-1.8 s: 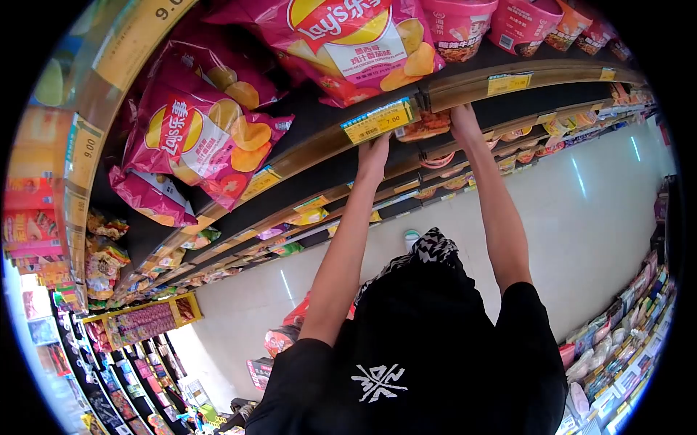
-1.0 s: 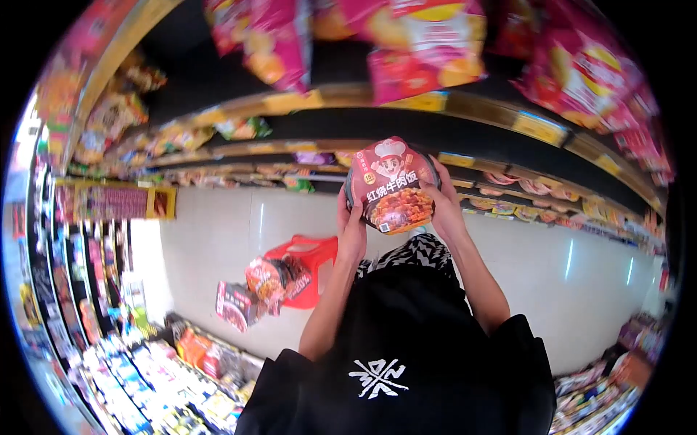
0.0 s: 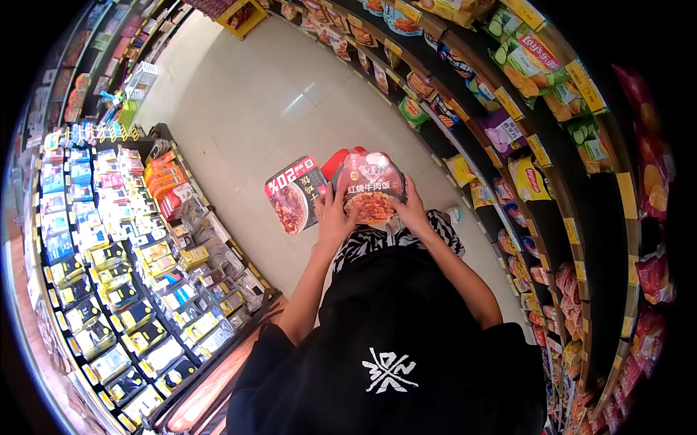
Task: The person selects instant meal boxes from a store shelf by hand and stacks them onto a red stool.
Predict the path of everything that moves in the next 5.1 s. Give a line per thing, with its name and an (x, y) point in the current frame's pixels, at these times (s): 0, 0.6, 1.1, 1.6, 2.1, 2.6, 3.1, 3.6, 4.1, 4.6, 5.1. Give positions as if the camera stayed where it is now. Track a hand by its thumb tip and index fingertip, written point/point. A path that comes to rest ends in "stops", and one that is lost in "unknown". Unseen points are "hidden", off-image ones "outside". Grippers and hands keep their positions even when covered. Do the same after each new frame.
left hand: (359, 206)/(342, 182) (326, 216)/(326, 187) (315, 219)/(316, 197) (321, 212)/(315, 191) (326, 214)/(316, 191) (360, 323)/(372, 280) outside outside/(583, 422) (603, 399)/(624, 388) (443, 290)/(461, 280) (284, 230)/(269, 226)
right hand: (392, 196)/(404, 173) (384, 198)/(389, 180) (378, 198)/(381, 182) (370, 201)/(373, 180) (372, 197)/(378, 179) (395, 189)/(402, 174) (439, 210)/(437, 205) (457, 211)/(452, 207) (472, 211)/(468, 208) (473, 215)/(470, 211) (377, 221)/(372, 204)

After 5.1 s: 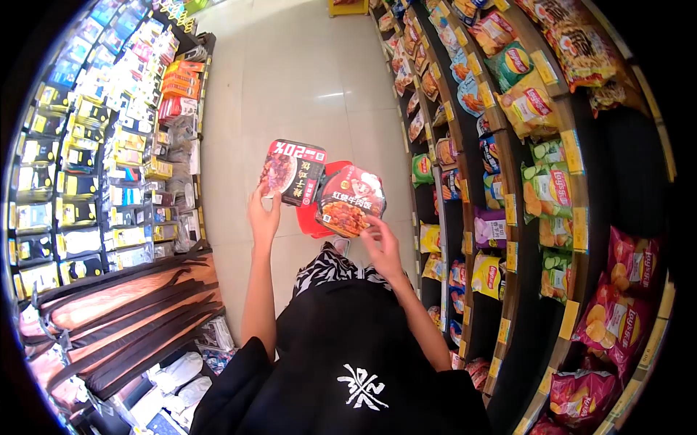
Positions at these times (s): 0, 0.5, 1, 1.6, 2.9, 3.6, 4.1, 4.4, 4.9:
square spicy chicken rice box: (293, 173) (293, 174) (291, 173) (319, 171) (499, 397) hidden hidden hidden hidden
left hand: (278, 194)/(266, 182) (272, 177)/(265, 169) (265, 175)/(264, 170) (271, 169)/(276, 157) (499, 402)/(518, 388) (506, 407)/(507, 399) (499, 402)/(511, 390) (480, 345)/(487, 333) (362, 262)/(360, 257)
right hand: (366, 234)/(369, 218) (300, 193)/(324, 167) (293, 192)/(320, 166) (322, 223)/(351, 187) (484, 419)/(492, 421) (500, 416)/(502, 414) (504, 409)/(508, 412) (471, 354)/(473, 351) (425, 305)/(422, 303)

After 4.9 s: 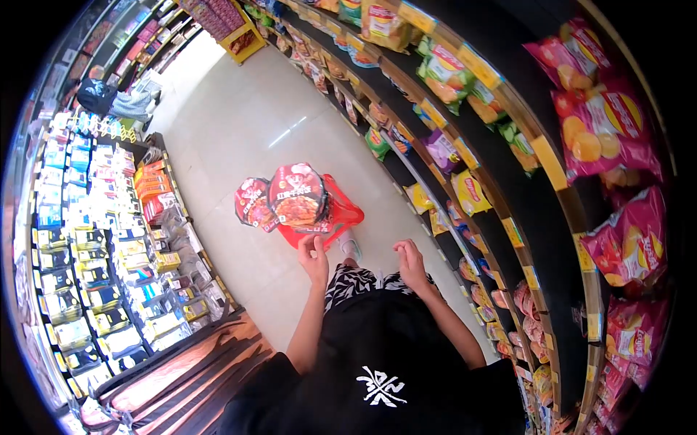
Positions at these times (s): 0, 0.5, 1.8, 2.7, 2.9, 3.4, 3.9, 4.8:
red braised beef rice bowl: (297, 196) (300, 197) (457, 242) (567, 334) (570, 335) hidden hidden hidden
left hand: (317, 237)/(316, 234) (270, 200)/(261, 194) (430, 229)/(432, 217) (575, 324)/(585, 315) (580, 316)/(584, 306) (574, 332)/(570, 323) (534, 299)/(548, 282) (288, 221)/(281, 220)
right hand: (400, 248)/(397, 248) (327, 204)/(330, 188) (493, 280)/(496, 250) (556, 345)/(572, 352) (574, 343)/(586, 349) (573, 317)/(575, 317) (561, 300)/(573, 307) (336, 224)/(339, 210)

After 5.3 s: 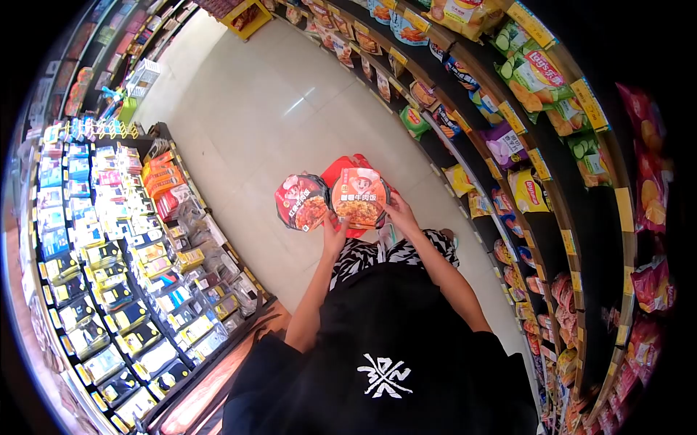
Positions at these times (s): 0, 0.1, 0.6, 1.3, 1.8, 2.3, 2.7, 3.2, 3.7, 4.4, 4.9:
orange curry beef rice bowl: (359, 198) (361, 197) (429, 207) (604, 289) (601, 289) hidden hidden hidden hidden hidden hidden
left hand: (349, 217)/(332, 210) (350, 219)/(332, 210) (410, 237)/(397, 213) (598, 281)/(602, 263) (604, 274)/(604, 268) (609, 271)/(610, 256) (608, 267)/(612, 253) (610, 257)/(611, 244) (610, 260)/(611, 246) (609, 269)/(609, 254) (555, 279)/(554, 269)
right hand: (383, 205)/(386, 193) (385, 204)/(389, 192) (460, 218)/(463, 202) (602, 307)/(609, 307) (600, 293)/(610, 296) (598, 278)/(603, 279) (600, 281)/(606, 282) (599, 284)/(604, 281) (600, 282)/(600, 280) (594, 280)/(598, 281) (594, 279)/(599, 276)

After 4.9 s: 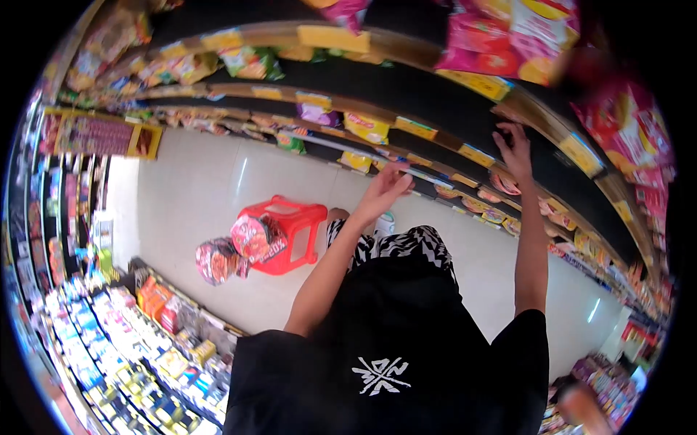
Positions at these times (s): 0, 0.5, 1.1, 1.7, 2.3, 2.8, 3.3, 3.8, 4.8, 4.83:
red braised beef rice bowl: (219, 261) (219, 261) (219, 261) (216, 262) (232, 255) (274, 200) (419, 150) (522, 137) hidden hidden
left hand: (409, 178)/(408, 168) (301, 258)/(304, 261) (227, 291)/(230, 292) (214, 281)/(213, 281) (224, 277)/(220, 270) (249, 220)/(244, 205) (365, 151)/(366, 132) (485, 96)/(485, 84) (395, 157)/(409, 154) (372, 164)/(388, 161)
right hand: (499, 134)/(503, 126) (417, 178)/(417, 176) (258, 252)/(254, 248) (214, 249)/(216, 236) (244, 252)/(239, 238) (287, 222)/(305, 191) (398, 205)/(479, 174) (516, 145)/(562, 139) (501, 117)/(528, 113) (487, 122)/(517, 116)

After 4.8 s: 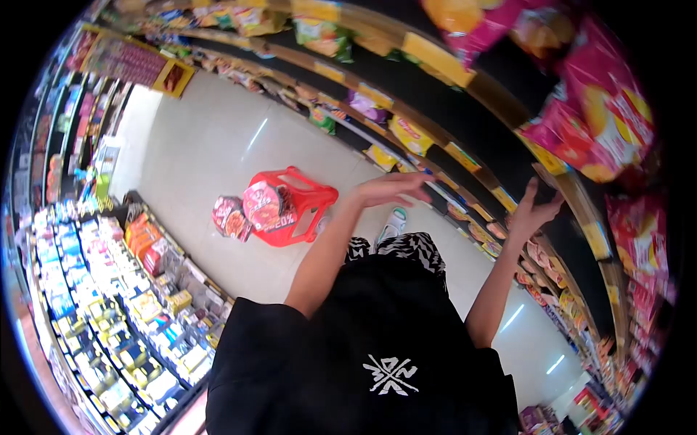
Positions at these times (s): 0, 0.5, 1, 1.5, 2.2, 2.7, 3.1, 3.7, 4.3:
pink claypot rice bowl: (264, 204) (264, 204) (260, 205) (265, 204) (321, 152) (461, 136) (495, 139) hidden hidden
left hand: (420, 182)/(431, 181) (267, 224)/(273, 226) (248, 215)/(253, 218) (247, 214)/(253, 215) (291, 173)/(293, 151) (423, 142)/(418, 105) (482, 123)/(482, 109) (487, 108)/(488, 99) (323, 210)/(318, 205)
right hand: (531, 180)/(556, 184) (317, 219)/(320, 204) (273, 205)/(280, 190) (283, 202)/(286, 194) (326, 199)/(362, 159) (444, 185)/(505, 164) (495, 158)/(527, 148) (513, 142)/(523, 138) (347, 166)/(368, 147)

